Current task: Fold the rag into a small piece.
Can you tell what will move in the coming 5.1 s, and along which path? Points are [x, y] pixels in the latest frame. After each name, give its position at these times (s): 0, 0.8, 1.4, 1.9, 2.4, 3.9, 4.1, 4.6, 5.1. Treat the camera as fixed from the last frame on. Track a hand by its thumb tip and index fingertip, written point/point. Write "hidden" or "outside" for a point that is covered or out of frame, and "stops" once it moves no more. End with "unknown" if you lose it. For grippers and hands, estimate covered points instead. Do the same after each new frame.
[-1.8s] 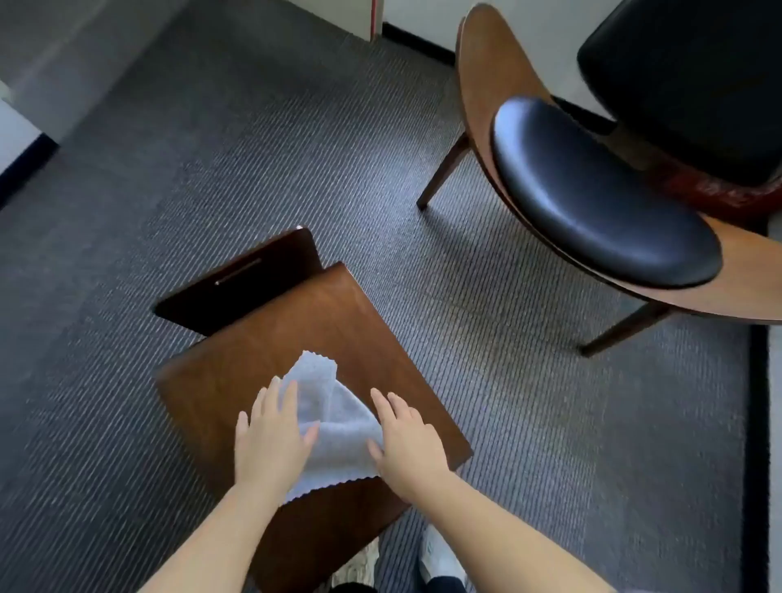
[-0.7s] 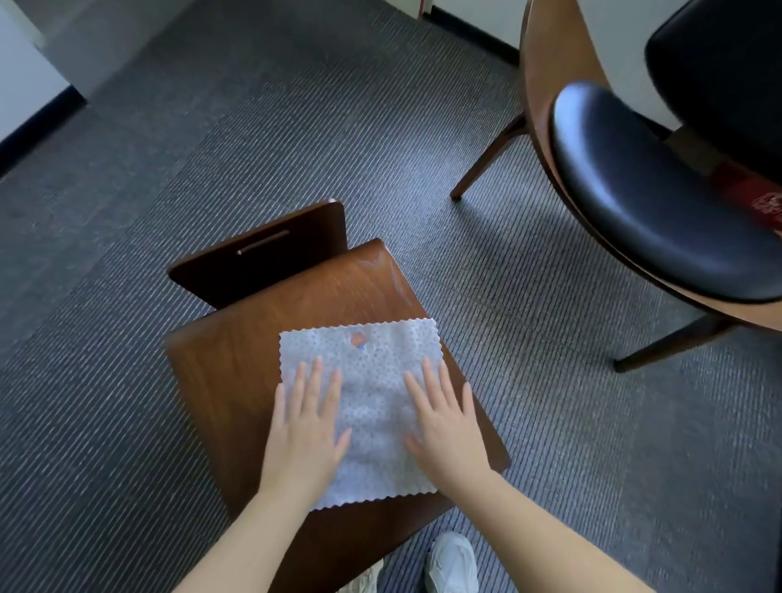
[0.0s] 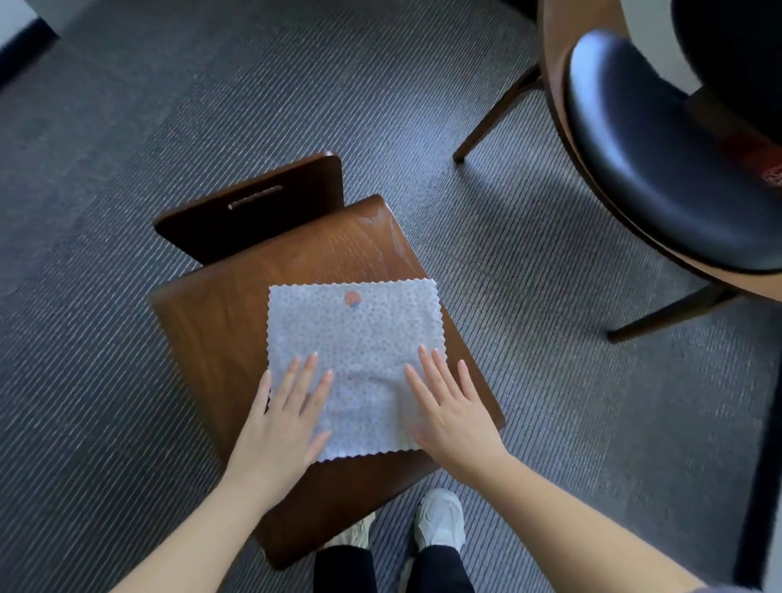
light gray dotted rag: [357, 368] [363, 386] [357, 393] [361, 380] [362, 378] [361, 365] [367, 365] [363, 359] [360, 358]
left hand: [326, 428]/[319, 373] [288, 438]/[305, 434] [293, 394]/[277, 417] [283, 343]/[280, 370] [288, 338]/[268, 341] [354, 399]/[326, 354] [340, 406]/[343, 347] [366, 377]/[351, 324] [348, 462]/[343, 432]
right hand: [413, 431]/[414, 370] [435, 429]/[427, 433] [438, 406]/[441, 420] [434, 345]/[435, 364] [436, 339]/[453, 331] [389, 387]/[398, 343] [390, 374]/[389, 325] [382, 373]/[389, 326] [411, 418]/[399, 371]

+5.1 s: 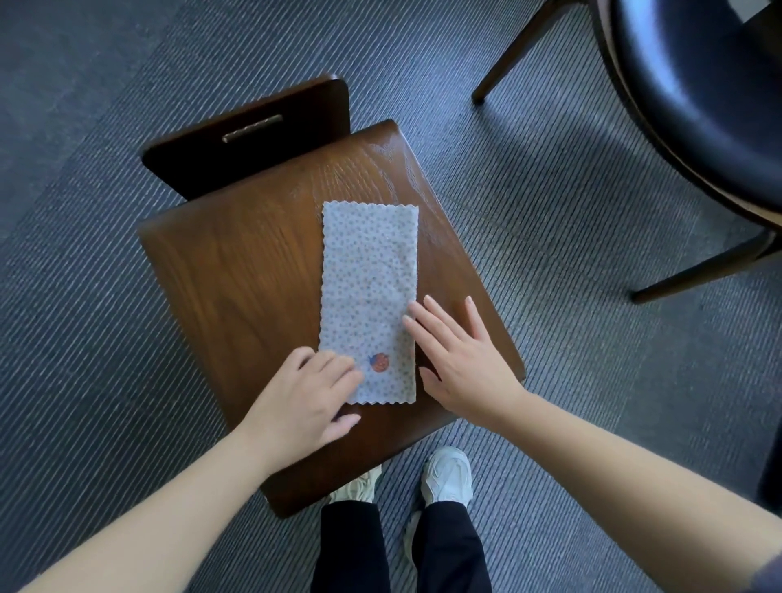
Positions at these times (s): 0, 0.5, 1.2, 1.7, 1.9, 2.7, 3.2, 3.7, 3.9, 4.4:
light gray dotted rag: [369, 303] [370, 306] [365, 285] [364, 284] [366, 283] [357, 286] [365, 285] stops
left hand: [355, 412]/[350, 381] [363, 396]/[360, 364] [331, 274]/[324, 299] [323, 265]/[324, 293] [323, 266]/[324, 294] [322, 289]/[309, 255] [370, 277]/[347, 228] stops
right hand: [424, 369]/[412, 318] [403, 375]/[388, 356] [406, 266]/[414, 286] [396, 246]/[412, 272] [401, 225]/[410, 223] [352, 241]/[357, 194] [430, 276]/[423, 296] [381, 318]/[394, 351] [399, 325]/[419, 350] [402, 334]/[417, 358]

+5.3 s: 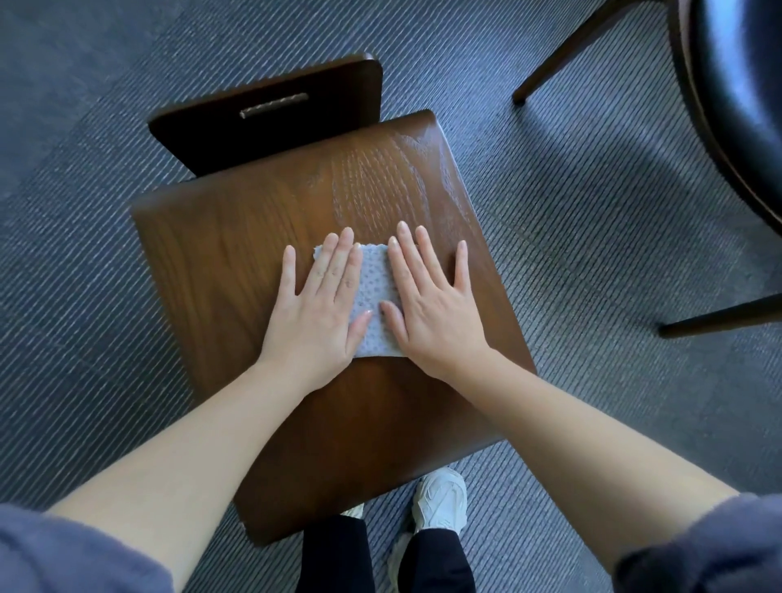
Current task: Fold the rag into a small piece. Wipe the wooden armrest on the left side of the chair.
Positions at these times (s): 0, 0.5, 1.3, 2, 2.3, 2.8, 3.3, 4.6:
light gray dotted rag: [373, 301] [378, 324] outside outside outside outside outside outside
left hand: [370, 309]/[351, 244] [376, 301]/[370, 271] outside outside outside outside outside outside
right hand: [386, 300]/[399, 244] [405, 312]/[407, 277] outside outside outside outside outside outside

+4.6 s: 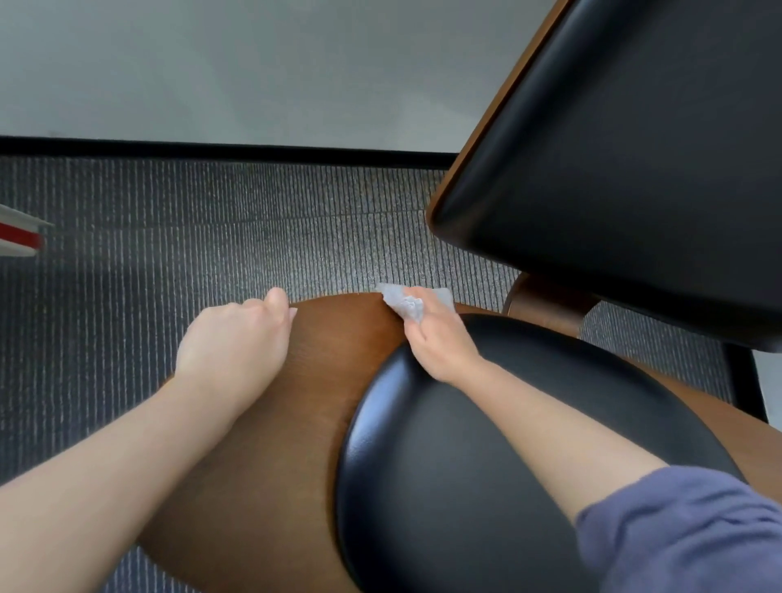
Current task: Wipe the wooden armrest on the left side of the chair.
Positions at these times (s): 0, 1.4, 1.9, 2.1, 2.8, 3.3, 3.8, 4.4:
light gray dotted rag: [414, 302] [319, 303] [261, 329] [260, 331] [275, 352] [210, 393] [178, 491] [243, 541]
left hand: [275, 328]/[259, 334] [216, 333]/[211, 346] [164, 347]/[179, 323] [179, 346]/[220, 303] [264, 331]/[237, 324] [188, 376]/[158, 403] [152, 507]/[149, 526] [225, 564]/[224, 559]
right hand: [420, 310]/[400, 297] [327, 315]/[303, 307] [275, 355]/[243, 324] [277, 379]/[262, 291] [339, 357]/[335, 287] [329, 402]/[316, 331] [317, 455]/[307, 376] [331, 493]/[328, 427]

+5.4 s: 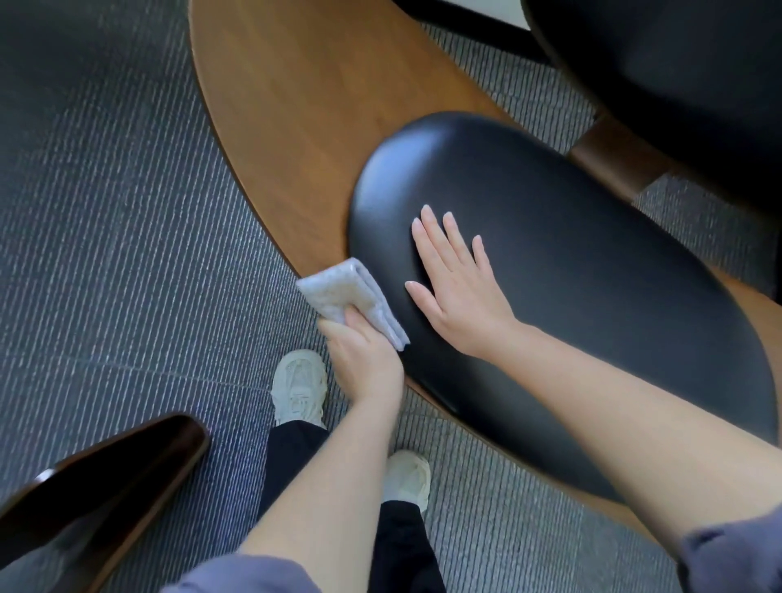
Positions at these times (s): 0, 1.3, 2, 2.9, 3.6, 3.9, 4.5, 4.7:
light gray dotted rag: [354, 300] [227, 6] [310, 5] [454, 73] [433, 69] [434, 64] [380, 39] outside
left hand: [342, 305]/[345, 317] outside outside outside outside outside outside outside
right hand: [413, 279]/[421, 221] [250, 34]/outside [293, 17]/outside [447, 44]/[471, 52] [424, 33]/[453, 41] [419, 37]/[449, 31] [368, 9]/outside outside

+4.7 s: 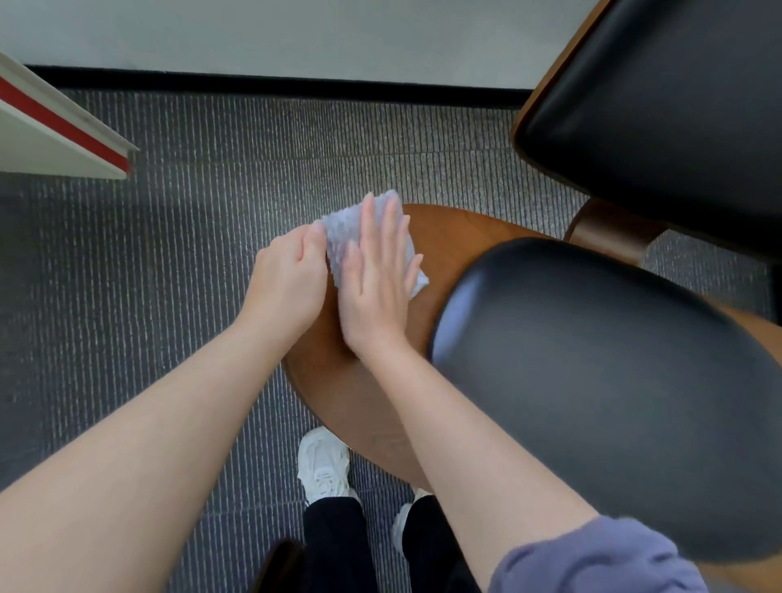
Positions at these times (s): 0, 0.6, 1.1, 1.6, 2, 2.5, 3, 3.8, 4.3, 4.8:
light gray dotted rag: [373, 248] [371, 274] [362, 332] [383, 316] [390, 337] [470, 280] [458, 291] [479, 326] [484, 267] [495, 239]
left hand: [311, 216]/[320, 262] [318, 220]/[333, 254] [319, 226]/[320, 264] [327, 233]/[321, 214] [404, 286]/[418, 213] [434, 274]/[456, 260] [424, 252]/[451, 282] [435, 305]/[463, 312] [411, 273]/[422, 256] [367, 222]/[359, 196]
right hand: [353, 239]/[370, 192] [351, 269]/[377, 222] [342, 335]/[362, 282] [406, 293]/[415, 256] [426, 314]/[426, 310] [507, 316]/[495, 292] [520, 321]/[475, 293] [511, 321]/[501, 319] [500, 272]/[499, 261] [503, 254]/[497, 240]

